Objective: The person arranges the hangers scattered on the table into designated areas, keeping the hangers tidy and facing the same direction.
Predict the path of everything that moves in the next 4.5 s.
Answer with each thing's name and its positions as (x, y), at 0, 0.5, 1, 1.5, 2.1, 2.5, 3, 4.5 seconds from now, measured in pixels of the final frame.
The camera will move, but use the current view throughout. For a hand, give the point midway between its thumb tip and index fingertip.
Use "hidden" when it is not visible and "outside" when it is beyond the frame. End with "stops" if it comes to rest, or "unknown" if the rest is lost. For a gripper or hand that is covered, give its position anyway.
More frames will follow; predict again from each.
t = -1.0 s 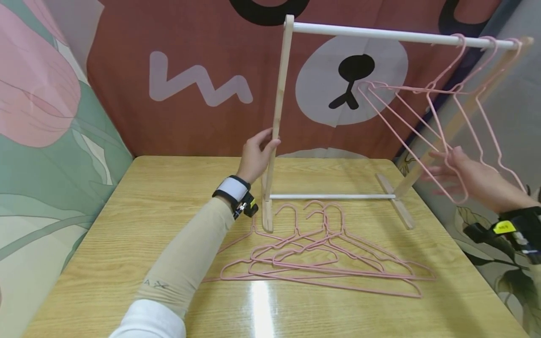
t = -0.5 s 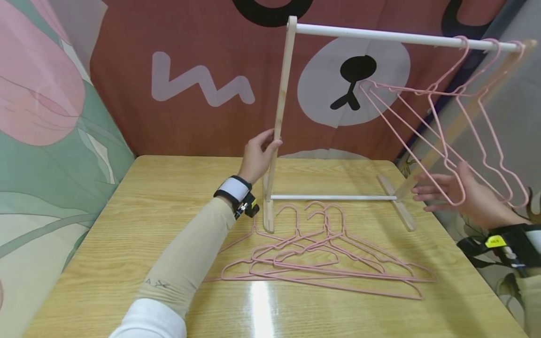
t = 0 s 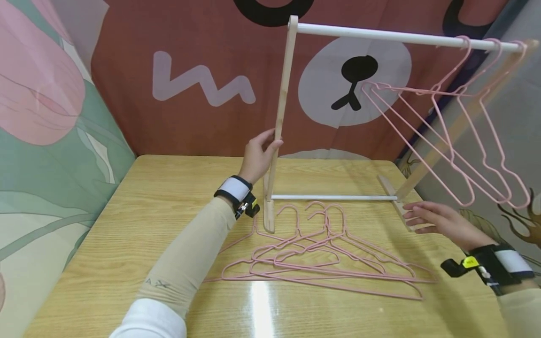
pink wire hanger: (349, 255) (349, 255) (349, 255) (349, 255) (351, 254) (353, 253) (357, 252) (368, 249)
right hand: (411, 208) (389, 239) (386, 257) (391, 259) (395, 256) (398, 253) (403, 252) (423, 253)

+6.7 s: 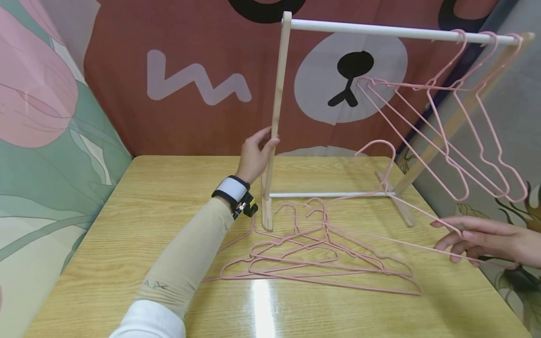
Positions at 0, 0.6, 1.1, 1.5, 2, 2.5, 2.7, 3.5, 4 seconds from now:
pink wire hanger: (389, 221) (394, 182) (406, 143) (408, 124) (409, 108) (405, 107) (400, 108) (391, 120) (391, 123)
right hand: (452, 227) (458, 201) (459, 173) (443, 159) (435, 137) (426, 132) (420, 131) (410, 140) (410, 150)

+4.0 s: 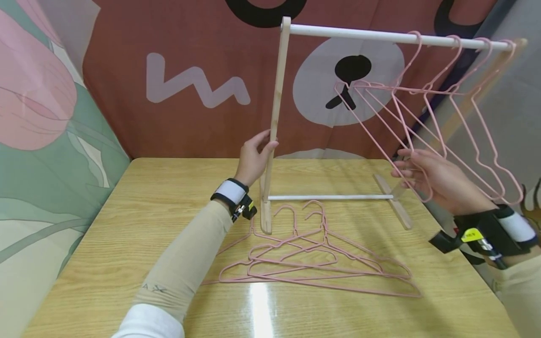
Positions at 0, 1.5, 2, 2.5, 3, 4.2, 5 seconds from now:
pink wire hanger: (325, 252) (325, 252) (325, 252) (325, 252) (325, 250) (332, 251) (336, 245)
right hand: (408, 153) (408, 181) (376, 217) (368, 243) (373, 261) (384, 254) (393, 248)

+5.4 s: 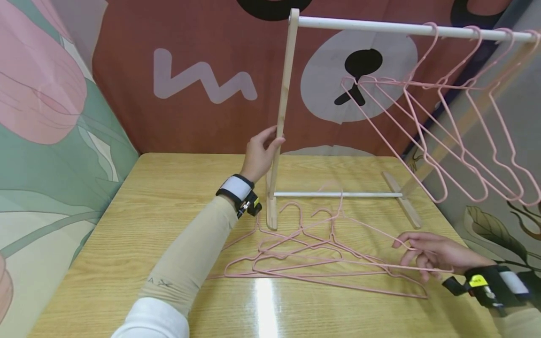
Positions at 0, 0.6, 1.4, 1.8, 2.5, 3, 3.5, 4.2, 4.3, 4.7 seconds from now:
pink wire hanger: (347, 242) (354, 226) (370, 194) (360, 188) (348, 180) (354, 155) (359, 131) (375, 113) stops
right hand: (406, 244) (415, 235) (421, 217) (402, 208) (380, 207) (375, 199) (379, 177) (387, 150) stops

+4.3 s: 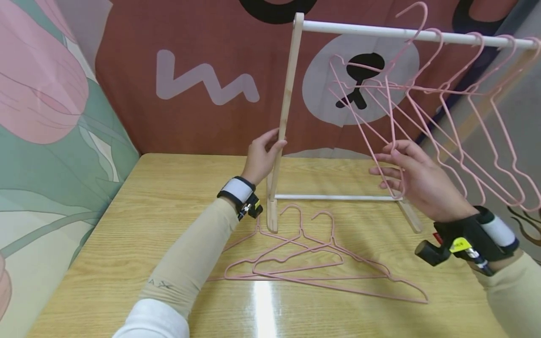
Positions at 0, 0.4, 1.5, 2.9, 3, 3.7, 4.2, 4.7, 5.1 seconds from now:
pink wire hanger: (378, 115) (377, 118) (374, 125) stops
right hand: (390, 152) (391, 153) (387, 163) (372, 229) (370, 238) (377, 269) stops

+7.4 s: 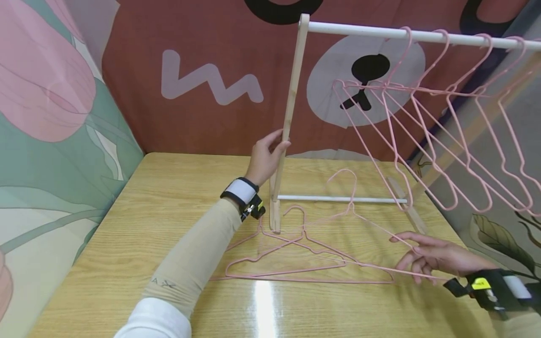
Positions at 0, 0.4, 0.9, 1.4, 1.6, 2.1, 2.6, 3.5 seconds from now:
pink wire hanger: (353, 241) (365, 216) (377, 197) (368, 191) (363, 189) (351, 190) (340, 190) (336, 166)
right hand: (407, 245) (411, 228) (418, 216) (398, 211) (389, 207) (376, 207) (364, 208) (360, 193)

